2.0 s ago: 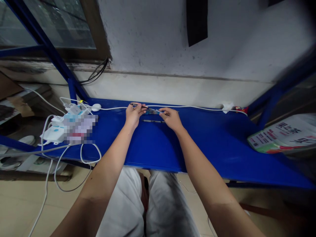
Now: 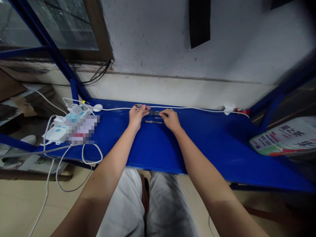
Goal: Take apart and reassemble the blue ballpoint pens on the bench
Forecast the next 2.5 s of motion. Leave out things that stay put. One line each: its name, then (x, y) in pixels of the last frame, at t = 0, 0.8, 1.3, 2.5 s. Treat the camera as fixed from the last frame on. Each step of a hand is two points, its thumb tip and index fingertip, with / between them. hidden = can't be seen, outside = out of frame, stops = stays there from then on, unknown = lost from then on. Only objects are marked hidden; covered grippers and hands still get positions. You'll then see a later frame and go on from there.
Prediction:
left hand: (146, 104)/(144, 106) (148, 111)/(147, 111) (146, 112)/(145, 109) (137, 110)/(137, 113)
right hand: (160, 114)/(158, 115) (165, 116)/(163, 117) (164, 114)/(162, 115) (170, 114)/(166, 114)

